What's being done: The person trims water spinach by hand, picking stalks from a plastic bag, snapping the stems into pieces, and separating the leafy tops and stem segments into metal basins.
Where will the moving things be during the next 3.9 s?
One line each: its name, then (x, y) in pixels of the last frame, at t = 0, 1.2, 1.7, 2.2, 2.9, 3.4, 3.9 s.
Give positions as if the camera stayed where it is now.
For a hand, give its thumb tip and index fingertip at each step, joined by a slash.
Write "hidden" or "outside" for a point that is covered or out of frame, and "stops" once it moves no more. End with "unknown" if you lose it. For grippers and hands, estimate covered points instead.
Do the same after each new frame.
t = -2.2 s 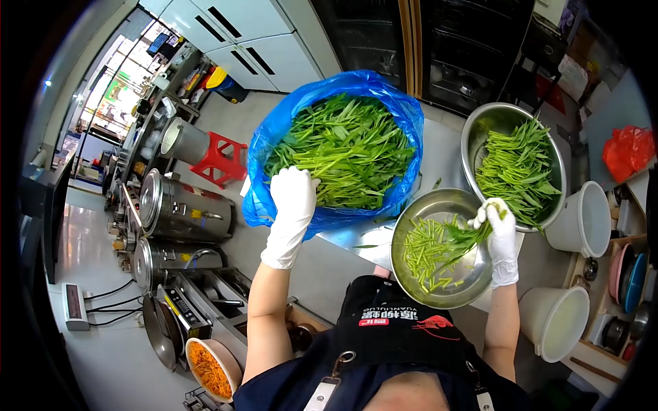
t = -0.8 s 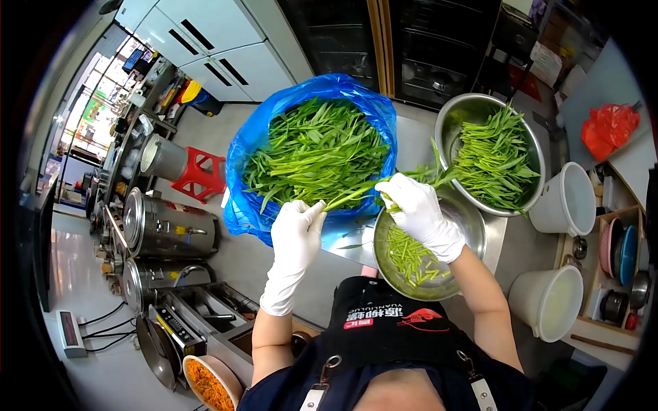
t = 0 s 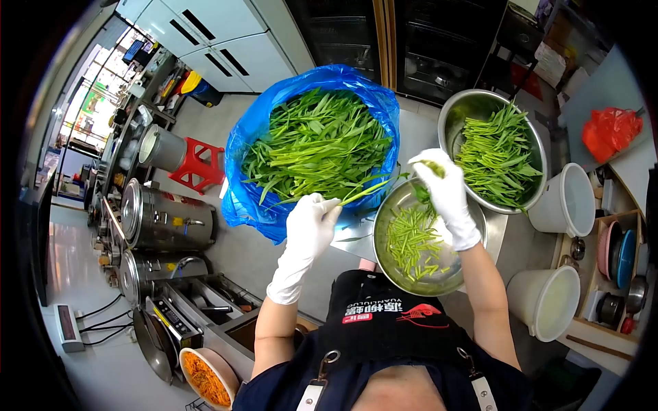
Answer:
bunch of water spinach tops: (428, 183) (540, 173) (499, 154) hidden hidden hidden hidden
water spinach stalk: hidden hidden hidden hidden (319, 133) (343, 163) (331, 176)
left hand: (338, 211)/(336, 203) (402, 252)/(400, 222) (343, 223)/(343, 202) (277, 161)/(277, 162) (272, 169)/(272, 164) (293, 194)/(293, 185) (310, 198)/(310, 196)
right hand: (416, 168)/(413, 165) (559, 149)/(553, 142) (473, 175)/(479, 159) (483, 177)/(489, 154) (439, 184)/(440, 170) (359, 164)/(353, 155) (344, 167)/(338, 165)

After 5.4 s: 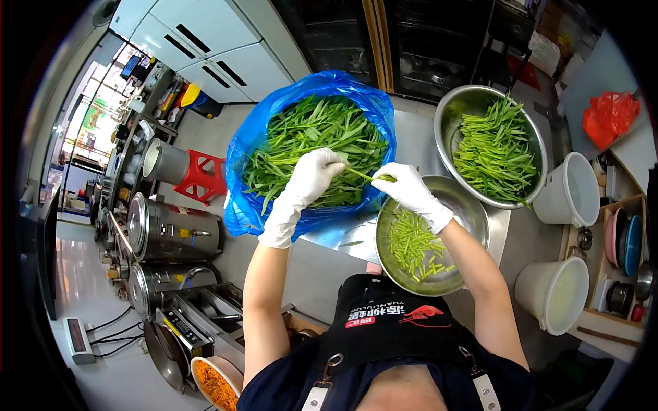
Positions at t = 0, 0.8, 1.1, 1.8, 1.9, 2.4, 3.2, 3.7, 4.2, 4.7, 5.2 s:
water spinach stalk: (370, 179) (412, 201) (454, 204) (453, 214) (453, 218) (449, 221) (451, 218) hidden hidden hidden hidden
bunch of water spinach tops: hidden hidden hidden hidden hidden hidden hidden (443, 237) (443, 236) (423, 185) (403, 184)
water spinach stalk: hidden hidden hidden hidden hidden hidden hidden (307, 153) (317, 122) (344, 161) (360, 173)
left hand: (342, 166)/(344, 161) (375, 173)/(372, 169) (401, 165)/(397, 159) (418, 186)/(420, 185) (420, 189)/(422, 187) (424, 189)/(420, 188) (394, 203)/(392, 190) (279, 164)/(274, 161) (273, 156)/(273, 149) (296, 192)/(298, 185) (320, 202)/(321, 196)
right hand: (374, 184)/(376, 180) (411, 199)/(408, 203) (450, 196)/(447, 201) (444, 194)/(439, 196) (436, 194)/(431, 198) (432, 192)/(425, 196) (467, 186)/(460, 185) (454, 192)/(442, 193) (448, 190)/(438, 191) (383, 166)/(375, 155) (399, 153)/(395, 150)

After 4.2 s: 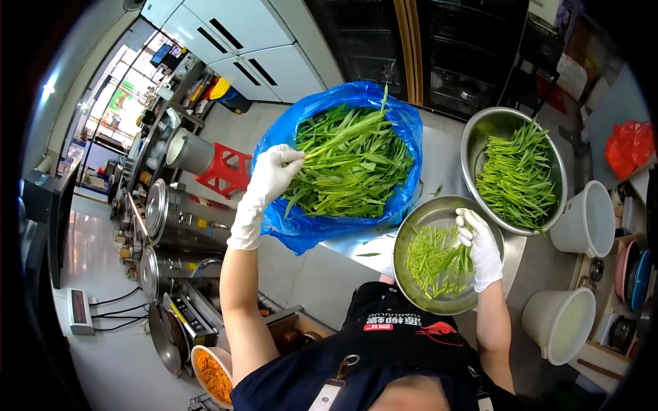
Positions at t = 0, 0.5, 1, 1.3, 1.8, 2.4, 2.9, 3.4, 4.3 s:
bunch of water spinach tops: (459, 257) (446, 208) (426, 203) (432, 221) (421, 241) (494, 250) (465, 255) (444, 227) (447, 230)
water spinach stalk: (347, 134) (371, 176) (385, 188) (386, 198) (403, 221) hidden hidden hidden hidden
water spinach stalk: hidden hidden hidden hidden hidden hidden hidden (373, 135) (436, 221)
left hand: (301, 163)/(302, 156) (321, 200)/(324, 194) (344, 213)/(345, 206) (363, 215)/(364, 209) (392, 227)/(396, 224) (329, 165)/(329, 165) (301, 152)/(301, 148) (322, 170)/(320, 163) (404, 231)/(409, 227)
right hand: (468, 212)/(459, 212) (409, 185)/(402, 173) (425, 172)/(421, 168) (389, 204)/(385, 195) (403, 224)/(401, 216) (514, 218)/(509, 218) (471, 211)/(466, 210) (428, 204)/(428, 197) (456, 187)/(450, 187)

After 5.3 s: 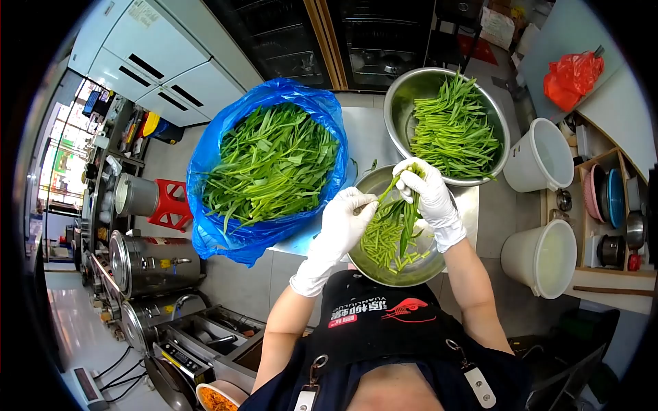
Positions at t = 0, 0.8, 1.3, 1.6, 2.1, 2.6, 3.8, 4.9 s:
bunch of water spinach tops: (403, 214) (367, 227) (385, 233) (391, 234) (378, 211) (353, 158) (390, 154) (376, 178)
water spinach stalk: (389, 190) (363, 203) hidden hidden hidden hidden hidden hidden
water spinach stalk: hidden hidden hidden hidden (257, 131) (311, 148) (338, 157) (350, 197)
left hand: (374, 206)/(372, 200) (352, 192)/(350, 184) (229, 173)/(231, 171) (226, 166)/(226, 162) (250, 180)/(257, 182) (296, 193)/(302, 193) (312, 213)/(315, 214) (332, 210)/(336, 219)
right hand: (401, 174)/(395, 173) (362, 184)/(358, 186) (367, 194)/(367, 191) (376, 193)/(375, 193) (355, 186)/(356, 185) (317, 206)/(298, 197) (353, 176)/(342, 167) (346, 212)/(339, 204)

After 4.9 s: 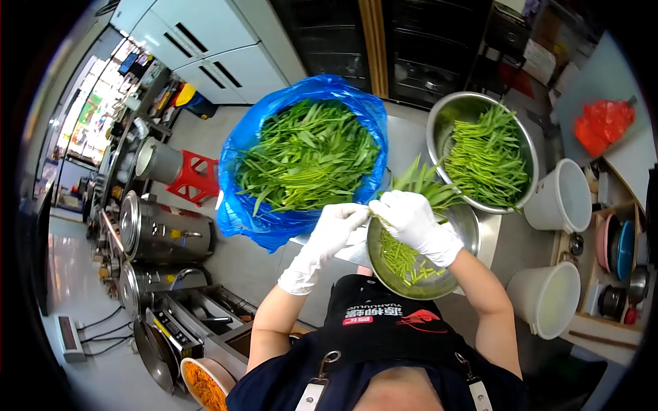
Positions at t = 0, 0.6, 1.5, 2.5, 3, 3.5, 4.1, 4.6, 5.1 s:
bunch of water spinach tops: (416, 190) (466, 221) (450, 242) (404, 190) (397, 201) (409, 194) (474, 225) (459, 237) (453, 250)
water spinach stalk: hidden hidden hidden (327, 175) (344, 195) (364, 208) hidden hidden hidden
left hand: (368, 213)/(370, 222) (399, 248)/(396, 232) (277, 172)/(278, 165) (277, 198)/(279, 199) (310, 208)/(311, 209) (343, 215)/(351, 211) (326, 189)/(328, 184) (301, 187)/(288, 171) (299, 191)/(295, 186)
right hand: (382, 216)/(377, 208) (482, 188)/(477, 187) (474, 207)/(467, 206) (372, 179)/(371, 169) (388, 162)/(384, 162) (360, 217)/(353, 204) (484, 192)/(479, 191) (468, 201)/(464, 200) (462, 215)/(458, 213)

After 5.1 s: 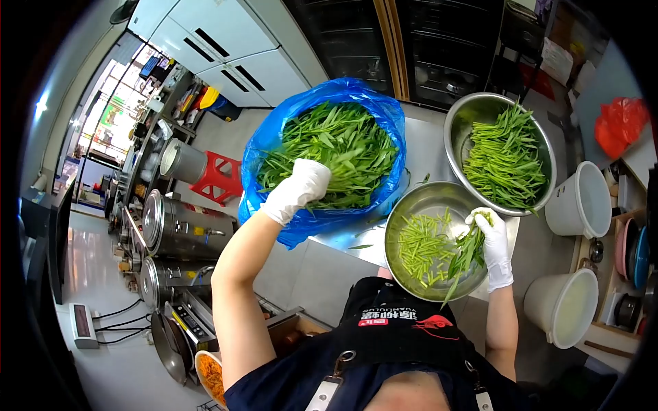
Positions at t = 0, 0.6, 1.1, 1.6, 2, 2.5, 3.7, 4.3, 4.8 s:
bunch of water spinach tops: (468, 251) (465, 254) (451, 254) (446, 256) (443, 255) (402, 219) (437, 193) (479, 224) (454, 250)
large handful of water spinach: (339, 159) (326, 117) (325, 148) (332, 149) stops
water spinach stalk: hidden hidden hidden hidden (324, 134) (313, 118) (413, 202) hidden hidden
left hand: (318, 190)/(315, 185) (288, 156)/(288, 160) (277, 157)/(277, 153) (295, 175)/(293, 172) (288, 157)/(290, 153) (292, 181)/(303, 178) (380, 226)/(385, 220) (382, 226)/(382, 214) (296, 171)/(293, 168)
right hand: (477, 215)/(473, 214) (476, 219)/(472, 218) (467, 217)/(462, 216) (460, 215)/(457, 213) (455, 214)/(452, 214) (388, 202)/(390, 194) (396, 227)/(391, 212) (494, 196)/(491, 191) (480, 212)/(474, 212)

